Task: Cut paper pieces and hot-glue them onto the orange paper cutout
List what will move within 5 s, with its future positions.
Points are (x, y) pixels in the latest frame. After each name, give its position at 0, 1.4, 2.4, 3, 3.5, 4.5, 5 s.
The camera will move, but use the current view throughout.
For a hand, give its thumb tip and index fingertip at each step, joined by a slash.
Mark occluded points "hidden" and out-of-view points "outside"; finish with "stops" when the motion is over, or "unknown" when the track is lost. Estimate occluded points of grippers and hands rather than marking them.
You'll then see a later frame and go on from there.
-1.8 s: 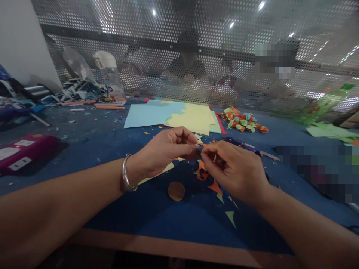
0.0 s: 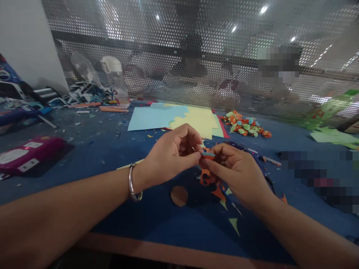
small blue and orange paper piece: (208, 155) (205, 149) (199, 152) (206, 149) (208, 148) (202, 142) (200, 140)
dark blue hot glue gun: (242, 149) (242, 149) (242, 149) (242, 149) (242, 149) (251, 151) (276, 142)
left hand: (204, 157)/(200, 146) (206, 153)/(195, 142) (198, 154)/(194, 145) (204, 151)/(203, 145) (200, 150)/(210, 148) (200, 146)/(202, 145) (196, 142)/(200, 140)
right hand: (198, 163)/(206, 160) (203, 151)/(208, 159) (205, 153)/(204, 161) (209, 147)/(209, 158) (206, 150)/(210, 155) (254, 157)/(260, 163) (280, 143)/(286, 157)

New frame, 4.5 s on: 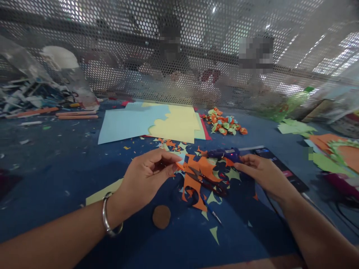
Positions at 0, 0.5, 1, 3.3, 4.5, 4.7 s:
small blue and orange paper piece: (181, 161) (178, 159) (178, 159) (188, 169) stops
dark blue hot glue gun: (229, 155) (249, 151) (274, 148) (245, 186) stops
left hand: (179, 166)/(181, 163) (174, 162)/(178, 160) (173, 163)/(179, 162) (180, 172)/(190, 172) (179, 171)/(189, 170) (177, 170)/(187, 169)
right hand: (231, 163)/(236, 166) (253, 154)/(257, 166) (278, 164)/(266, 163) (229, 203)/(229, 186) (229, 201)/(226, 185) (227, 196)/(224, 185)

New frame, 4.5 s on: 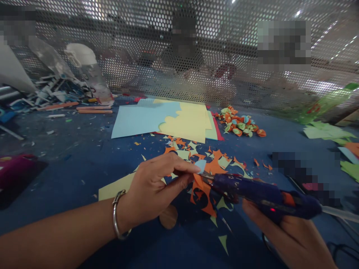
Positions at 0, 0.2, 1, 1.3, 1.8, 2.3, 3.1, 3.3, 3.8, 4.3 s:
small blue and orange paper piece: (199, 170) (199, 169) (190, 166) (190, 173) (195, 183) stops
dark blue hot glue gun: (265, 196) (265, 196) (257, 166) (253, 164) (232, 175) stops
left hand: (189, 173)/(201, 173) (188, 172)/(199, 172) (191, 169)/(185, 162) (190, 174)/(183, 170) (196, 188)/(189, 180) (193, 185)/(194, 181) (195, 182)/(192, 182) (195, 183)/(193, 180) (195, 182)/(195, 171) (201, 180)/(193, 170)
right hand: (243, 210)/(240, 191) (241, 205)/(238, 192) (249, 169)/(253, 175) (246, 165)/(245, 172) (224, 179)/(224, 175) (199, 181)/(200, 187) (201, 186)/(201, 193) (201, 186)/(199, 191) (202, 185)/(202, 193) (200, 189)/(196, 188)

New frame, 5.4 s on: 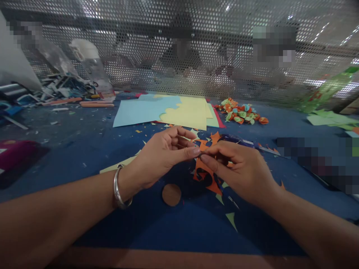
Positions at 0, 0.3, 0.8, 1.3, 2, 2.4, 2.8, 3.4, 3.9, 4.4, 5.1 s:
small blue and orange paper piece: (201, 153) (201, 155) (201, 158) (200, 153) (202, 150) (202, 151) (196, 149) (195, 149) (197, 148) (195, 146) (191, 141)
dark blue hot glue gun: (236, 140) (236, 140) (236, 140) (236, 140) (236, 140) (236, 140) (236, 140) (236, 140) (249, 137) (284, 106) (272, 44)
orange paper scrap with round cutouts: (212, 141) (212, 141) (212, 141) (212, 141) (212, 141) (212, 141) (212, 141) (212, 141) (212, 141) (225, 118) (204, 144)
left hand: (203, 149)/(196, 139) (205, 155)/(197, 138) (208, 165)/(201, 139) (206, 158)/(196, 137) (204, 154)/(196, 135) (202, 150)/(196, 137) (195, 148)/(193, 138) (192, 149)/(182, 143) (194, 149)/(190, 146) (192, 146)/(189, 144) (188, 140)/(187, 139)
right hand: (203, 157)/(202, 164) (206, 157)/(203, 163) (209, 157)/(204, 155) (209, 159)/(200, 159) (210, 159)/(203, 158) (209, 159)/(204, 158) (208, 161)/(200, 159) (248, 153)/(254, 155) (250, 150)/(258, 157) (278, 137)/(273, 141) (265, 128)/(249, 133)

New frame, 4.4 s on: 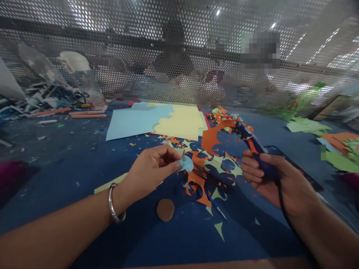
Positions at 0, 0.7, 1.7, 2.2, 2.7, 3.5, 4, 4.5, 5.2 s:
small blue and orange paper piece: (186, 164) (183, 158) (180, 161) (180, 160) (180, 161) (181, 162) (181, 162) (179, 159) (183, 157)
dark blue hot glue gun: (254, 146) (238, 124) (218, 161) (219, 163) (220, 164) (223, 164) hidden hidden (232, 154)
orange paper scrap with round cutouts: (213, 137) (192, 156) stops
left hand: (184, 164)/(181, 162) (180, 158)/(179, 157) (177, 159)/(174, 154) (175, 161)/(174, 154) (173, 161)/(175, 155) (172, 162)/(175, 154) (174, 163)/(175, 154) (178, 157)/(175, 149) (178, 158)/(176, 154)
right hand: (257, 157)/(253, 158) (243, 154)/(233, 154) (219, 181)/(211, 177) (221, 182)/(214, 172) (228, 180)/(217, 174) (231, 182)/(218, 176) unknown

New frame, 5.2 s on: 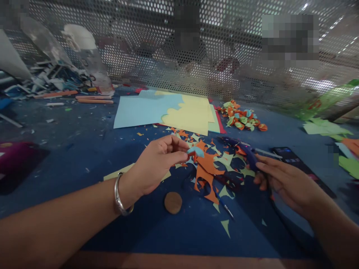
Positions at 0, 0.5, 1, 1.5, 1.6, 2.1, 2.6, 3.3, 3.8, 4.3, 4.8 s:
small blue and orange paper piece: (196, 152) (199, 156) (200, 165) (200, 165) (199, 165) (201, 164) (201, 166) (202, 166) stops
left hand: (190, 154)/(188, 149) (195, 158)/(191, 153) (200, 167)/(197, 159) (202, 168)/(197, 165) (202, 168)/(196, 165) (202, 169)/(196, 166) (205, 172)/(197, 173) (206, 174)/(197, 175) (205, 172)/(196, 175) (205, 176)/(196, 175) (205, 178)/(197, 178)
right hand: (258, 160)/(252, 158) (209, 166)/(206, 160) (206, 164)/(204, 169) (205, 169)/(199, 174) (205, 169)/(199, 173) (205, 170)/(201, 174) (205, 173)/(204, 179) (206, 171)/(205, 178) (207, 171)/(206, 179) stops

